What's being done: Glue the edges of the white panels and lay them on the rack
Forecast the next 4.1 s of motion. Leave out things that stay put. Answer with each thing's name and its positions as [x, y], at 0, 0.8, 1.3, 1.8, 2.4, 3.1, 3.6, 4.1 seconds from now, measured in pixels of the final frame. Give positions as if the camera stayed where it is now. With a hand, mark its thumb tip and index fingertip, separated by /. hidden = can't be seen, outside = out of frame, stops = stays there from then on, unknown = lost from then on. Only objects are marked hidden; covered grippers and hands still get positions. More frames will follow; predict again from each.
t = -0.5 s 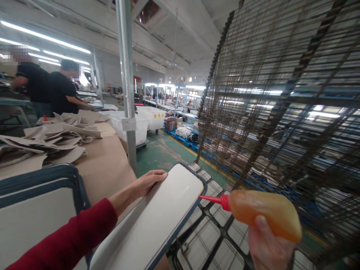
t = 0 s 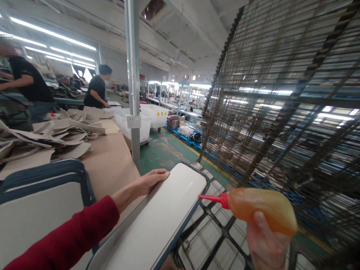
white panel with dark blue trim: [159, 216] [154, 222] [155, 221] [161, 214] [166, 207] [167, 199] [167, 196] [165, 192]
glue squeeze bottle with red nozzle: [259, 209] [243, 209] [242, 213] [240, 216] [237, 217] [235, 218] [234, 219] hidden
left hand: [174, 175]/[169, 178] [172, 173]/[166, 176] [173, 170]/[169, 173] [172, 165]/[170, 167] [172, 160]/[172, 162] [170, 158]/[170, 159] [168, 157]/[169, 159] [161, 156]/[165, 159]
right hand: [251, 206]/[260, 206] [239, 210]/[246, 204] [236, 217]/[244, 207] [234, 220]/[243, 209] [228, 225]/[230, 220] unknown

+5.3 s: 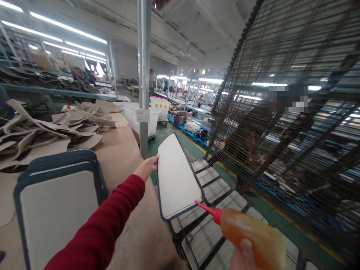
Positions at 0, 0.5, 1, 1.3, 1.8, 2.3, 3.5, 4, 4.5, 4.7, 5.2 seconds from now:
white panel with dark blue trim: hidden [179, 178] [181, 187] [180, 198] [176, 208] [167, 200] [177, 186] [187, 184] [198, 183] [197, 184] [194, 187]
glue squeeze bottle with red nozzle: [250, 236] [272, 233] [294, 230] [318, 223] [287, 217] hidden [259, 239] hidden hidden hidden hidden

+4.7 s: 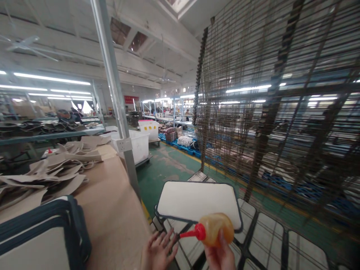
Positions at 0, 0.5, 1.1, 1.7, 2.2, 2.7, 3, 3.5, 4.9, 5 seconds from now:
white panel with dark blue trim: [188, 206] [183, 212] [175, 221] [164, 240] [162, 244] [160, 245] [160, 242] [159, 237] [164, 233] [164, 234]
glue squeeze bottle with red nozzle: hidden hidden [278, 239] [277, 216] [281, 226] [289, 241] [292, 246] [294, 253] [298, 254] [299, 252]
left hand: [161, 235]/[164, 234] [199, 200]/[197, 180] [184, 205]/[185, 202] [174, 217]/[181, 214] [172, 218]/[183, 214] [173, 217]/[181, 216] [170, 214]/[181, 213] [168, 212]/[178, 211] [170, 206]/[179, 205] [171, 207]/[179, 206]

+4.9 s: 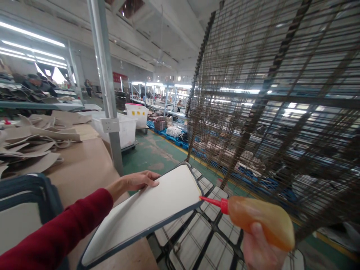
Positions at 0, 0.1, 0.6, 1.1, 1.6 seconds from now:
white panel with dark blue trim: [151, 208] [151, 209] [154, 211] [153, 212] [150, 217]
glue squeeze bottle with red nozzle: [258, 220] [258, 219] [251, 218] [240, 214] [231, 212]
right hand: [252, 220]/[263, 210] [250, 220]/[259, 214] [242, 219]/[253, 213] [234, 211]/[247, 204] [227, 211]/[238, 203]

